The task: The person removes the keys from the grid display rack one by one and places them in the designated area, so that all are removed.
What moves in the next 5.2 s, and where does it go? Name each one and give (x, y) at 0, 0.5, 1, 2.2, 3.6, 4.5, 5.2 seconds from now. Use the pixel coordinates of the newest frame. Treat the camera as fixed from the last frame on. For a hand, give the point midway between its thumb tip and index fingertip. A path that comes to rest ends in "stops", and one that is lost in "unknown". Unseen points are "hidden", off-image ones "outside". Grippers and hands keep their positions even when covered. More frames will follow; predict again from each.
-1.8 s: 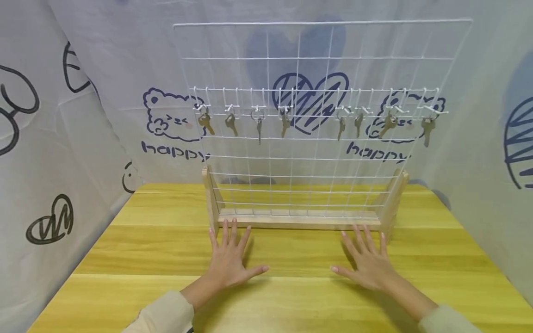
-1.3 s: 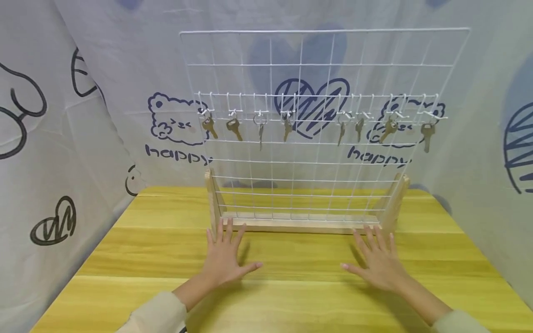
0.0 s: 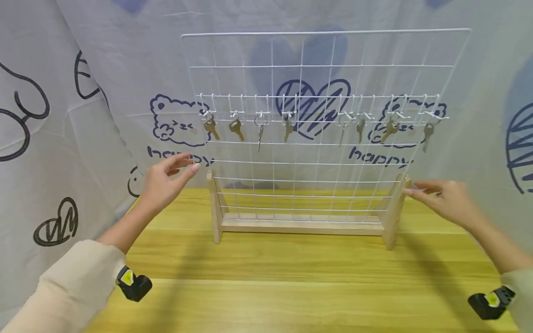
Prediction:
silver key with ring: (212, 128) (212, 128) (212, 128) (212, 127) (210, 128) (206, 132) (212, 145)
left hand: (198, 161) (193, 126) (201, 121) (210, 121) (208, 122) (204, 123) (209, 136)
right hand: (401, 186) (424, 155) (417, 148) (402, 152) stops

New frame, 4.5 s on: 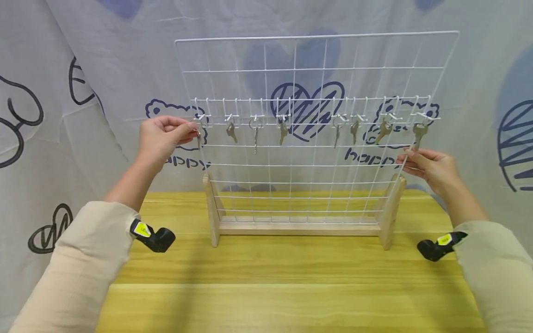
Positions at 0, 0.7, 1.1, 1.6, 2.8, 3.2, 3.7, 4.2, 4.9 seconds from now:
silver key with ring: (201, 136) (207, 148) (212, 167) (227, 211) (231, 251) (231, 259) (231, 267) (229, 276) (227, 270)
left hand: (199, 127) (204, 140) (209, 156) (224, 198) (227, 237) (227, 245) (227, 251) (225, 261) (225, 255)

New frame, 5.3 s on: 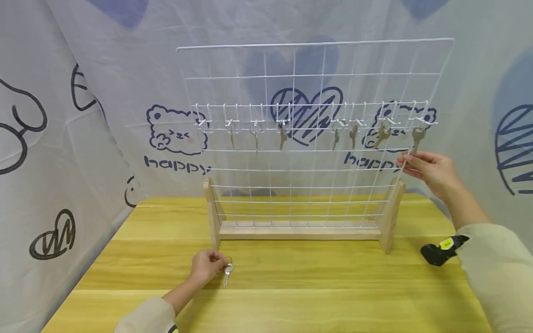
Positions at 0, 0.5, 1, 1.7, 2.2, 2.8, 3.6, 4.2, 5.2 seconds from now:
left hand: (226, 257) (225, 255) (228, 255) (226, 230) (224, 191) (223, 143) (232, 131) (232, 131) (227, 134)

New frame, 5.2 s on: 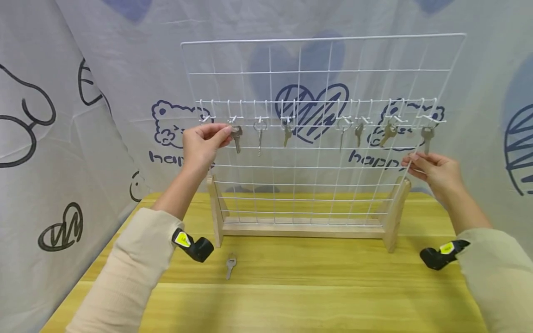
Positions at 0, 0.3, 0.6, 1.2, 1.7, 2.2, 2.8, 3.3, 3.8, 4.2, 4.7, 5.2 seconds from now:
silver key with ring: (236, 136) (236, 135) (238, 137) (243, 172) (247, 199) (249, 222) (251, 252) (252, 263) stops
left hand: (231, 130) (230, 131) (231, 134) (237, 168) (242, 193) (243, 215) (247, 242) (248, 253) (249, 256) (248, 255) (248, 254) (245, 241)

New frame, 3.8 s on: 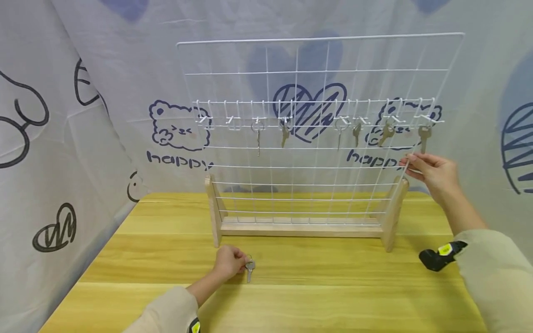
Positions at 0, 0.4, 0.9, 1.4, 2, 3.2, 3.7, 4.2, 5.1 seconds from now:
left hand: (247, 256) (246, 255) (246, 254) (244, 242) (245, 203) (256, 131) (257, 134) (254, 134) (254, 138)

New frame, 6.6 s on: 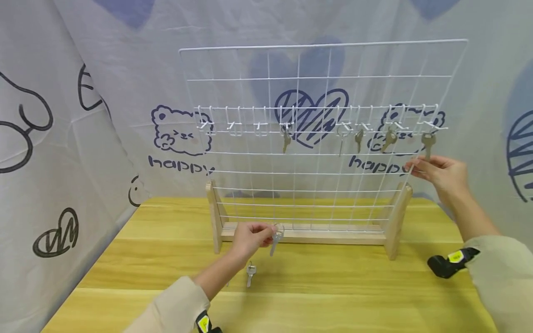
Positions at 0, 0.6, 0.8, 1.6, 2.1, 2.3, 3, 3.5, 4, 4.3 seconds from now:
silver key with ring: (276, 239) (274, 267) (272, 271) stops
left hand: (274, 227) (271, 251) (268, 257) (266, 261) (264, 263) (262, 263) (262, 254) (260, 222) (265, 183) (273, 153)

